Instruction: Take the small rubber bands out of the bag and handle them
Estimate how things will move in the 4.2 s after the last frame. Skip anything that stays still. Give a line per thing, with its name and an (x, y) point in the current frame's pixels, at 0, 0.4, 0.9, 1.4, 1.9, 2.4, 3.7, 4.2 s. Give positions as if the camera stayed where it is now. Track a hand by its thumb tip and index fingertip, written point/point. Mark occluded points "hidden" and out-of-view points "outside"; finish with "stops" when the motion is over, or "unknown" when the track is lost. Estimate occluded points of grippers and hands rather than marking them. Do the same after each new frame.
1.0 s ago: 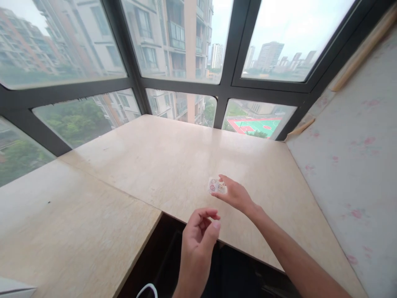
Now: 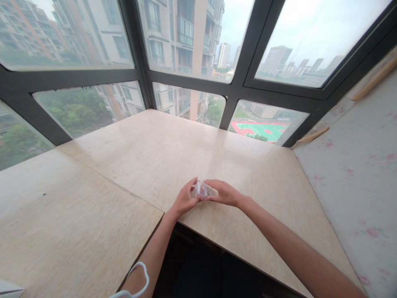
small clear plastic box with hinged lid: (203, 190) (202, 190) (202, 190) (203, 191) (205, 190) (207, 189) (211, 189) (211, 189)
left hand: (203, 197)/(198, 177) (202, 197)/(196, 178) (201, 198)/(196, 178) (200, 198)/(196, 177) (202, 199)/(198, 180) (205, 198)/(200, 181) (206, 184)/(208, 188) (206, 186)/(207, 191)
right hand: (205, 200)/(201, 189) (206, 198)/(204, 191) (208, 198)/(203, 193) (209, 188)/(203, 183) (215, 171)/(214, 175) (219, 179)/(217, 177) (229, 188)/(224, 188) (229, 189)/(224, 188)

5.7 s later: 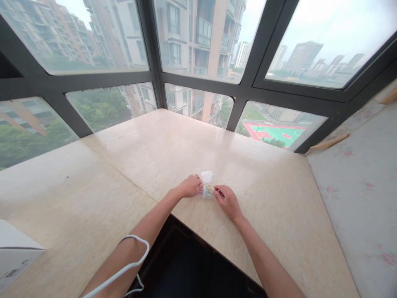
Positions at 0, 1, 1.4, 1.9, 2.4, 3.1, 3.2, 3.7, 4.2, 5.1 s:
bunch of dark red rubber bands: hidden hidden hidden hidden hidden (197, 183) (196, 182) (186, 179) (177, 181) (180, 170)
left hand: (201, 186)/(200, 191) (201, 187)/(198, 191) (199, 188)/(199, 190) (199, 190)/(199, 190) (198, 189)/(199, 189) (196, 183)/(198, 184) (195, 181)/(197, 182) (187, 181)/(188, 179) (180, 176)/(181, 175) (179, 165)/(177, 156)

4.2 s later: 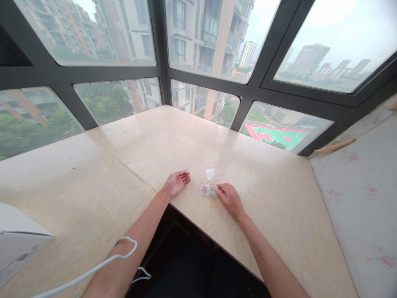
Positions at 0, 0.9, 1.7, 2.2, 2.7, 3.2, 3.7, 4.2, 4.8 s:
bunch of dark red rubber bands: (184, 176) (187, 166) (189, 163) stops
small red rubber band: hidden hidden hidden hidden hidden (201, 187) (196, 178) (186, 172) (189, 168)
left hand: (186, 173)/(187, 172) (185, 161)/(183, 152) (204, 188)/(206, 187) (202, 184)/(200, 187) (200, 187)/(203, 189) (200, 187)/(201, 189) (197, 172)/(198, 173) (188, 173)/(189, 171) (207, 198)/(203, 177)

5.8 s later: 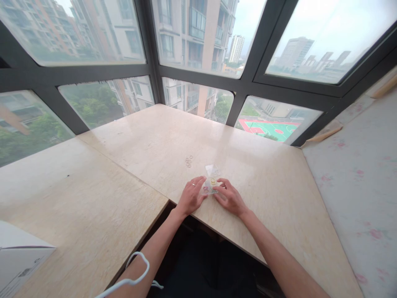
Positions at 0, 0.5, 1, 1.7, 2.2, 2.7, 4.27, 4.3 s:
bunch of green rubber bands: hidden hidden hidden (216, 191) (218, 189) (229, 182) (195, 161) (195, 161)
right hand: (216, 194)/(213, 190) (216, 195)/(212, 191) (214, 196)/(212, 192) (215, 196)/(215, 194) (217, 193)/(217, 193) (229, 182)/(229, 182) (204, 152)/(207, 147) (204, 151)/(207, 147)

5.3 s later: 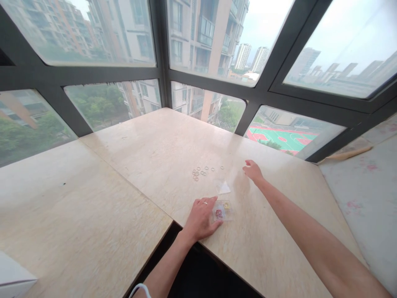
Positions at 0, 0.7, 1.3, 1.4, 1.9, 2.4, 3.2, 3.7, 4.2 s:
bunch of yellow rubber bands: (226, 205) (226, 205) (226, 205) (226, 205) (226, 205) (226, 205) (226, 201) (226, 202) (226, 190)
small green rubber band: hidden (225, 153) (216, 157) (208, 160) (190, 170) stops
right hand: (244, 168)/(244, 161) (229, 156)/(225, 155) (218, 162)/(215, 160) (210, 162)/(208, 158) (220, 181)/(219, 178) (232, 208)/(227, 204) (229, 210)/(227, 207) (227, 209)/(227, 205) (225, 195)/(228, 194)

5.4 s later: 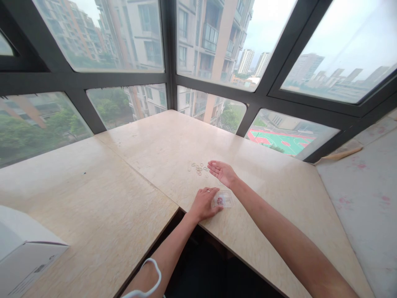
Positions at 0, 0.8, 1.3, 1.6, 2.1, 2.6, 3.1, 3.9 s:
bunch of yellow rubber bands: (213, 169) (200, 167) stops
left hand: (222, 208)/(220, 190) (222, 207)/(221, 189) (221, 207)/(223, 195) (221, 206)/(222, 193) (220, 206)/(222, 194) (220, 205)/(223, 194) (220, 204)/(224, 201) (217, 204)/(223, 200)
right hand: (213, 164)/(212, 162) (243, 184)/(243, 182) (230, 186)/(226, 183) (233, 189)/(228, 186) (235, 194)/(228, 190) (235, 195)/(229, 191) stops

